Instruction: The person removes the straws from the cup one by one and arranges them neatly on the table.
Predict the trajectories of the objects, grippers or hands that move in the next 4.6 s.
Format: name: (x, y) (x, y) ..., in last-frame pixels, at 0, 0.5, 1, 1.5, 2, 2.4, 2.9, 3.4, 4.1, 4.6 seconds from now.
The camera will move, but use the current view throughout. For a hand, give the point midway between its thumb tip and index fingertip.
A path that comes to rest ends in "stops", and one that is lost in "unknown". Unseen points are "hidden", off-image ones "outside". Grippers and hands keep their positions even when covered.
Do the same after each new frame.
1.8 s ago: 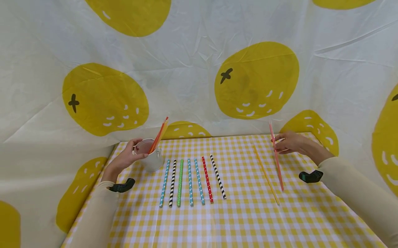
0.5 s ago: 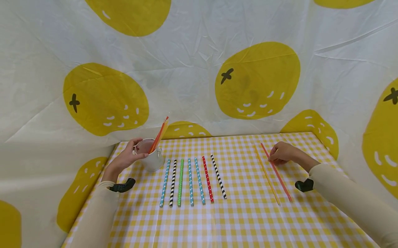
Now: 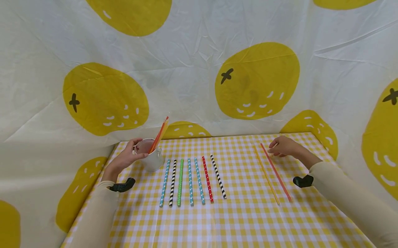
right hand: (274, 150) (261, 138) (244, 135) (226, 136) (210, 134) (197, 133) (181, 133) (168, 134) (172, 128) (179, 123)

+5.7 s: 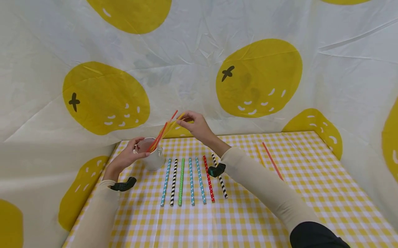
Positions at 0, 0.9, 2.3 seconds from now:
coral-red wrapped straw: (164, 132) (163, 132) (206, 116)
yellow wrapped straw: (169, 129) (162, 135) (162, 135)
right hand: (180, 122) (172, 125) (216, 97)

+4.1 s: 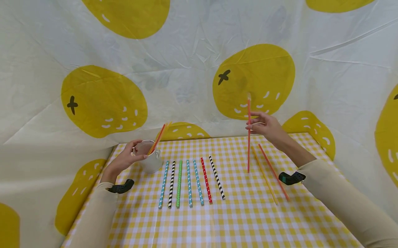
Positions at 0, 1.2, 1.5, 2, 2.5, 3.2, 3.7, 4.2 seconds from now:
coral-red wrapped straw: (249, 135) (282, 155) (284, 164) (283, 170) stops
right hand: (254, 119) (281, 140) (282, 149) (281, 159) (278, 151) (252, 139) (231, 136) (209, 133)

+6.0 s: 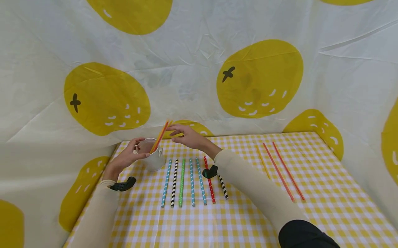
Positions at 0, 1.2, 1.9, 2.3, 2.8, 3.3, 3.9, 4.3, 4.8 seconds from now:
yellow wrapped straw: (162, 136) (169, 131) (190, 124) (206, 128) (217, 127) (234, 131) (254, 134) (269, 138) (284, 147)
right hand: (171, 135) (183, 124) (202, 112) (210, 115) (221, 116) (238, 117) (257, 117) (271, 118) (283, 127)

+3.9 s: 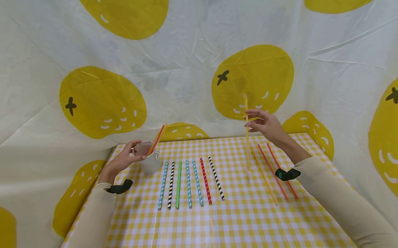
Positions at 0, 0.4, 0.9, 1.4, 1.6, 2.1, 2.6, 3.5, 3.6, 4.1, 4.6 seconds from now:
yellow wrapped straw: (248, 134) (259, 138) (275, 146) (287, 161) (289, 165) (287, 170) (288, 170) (289, 175) stops
right hand: (251, 118) (264, 120) (277, 128) (285, 142) (285, 147) (283, 155) (284, 156) (263, 139) (259, 138) (241, 134) (224, 131)

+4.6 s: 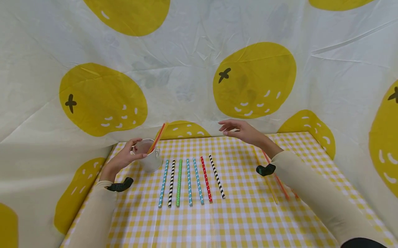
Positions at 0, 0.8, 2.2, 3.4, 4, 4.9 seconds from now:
golden-yellow wrapped straw: (159, 137) (159, 137) (159, 137) (162, 135) (165, 133) (181, 123)
right hand: (225, 129) (201, 131) (167, 138) (172, 135) (178, 130) (198, 118)

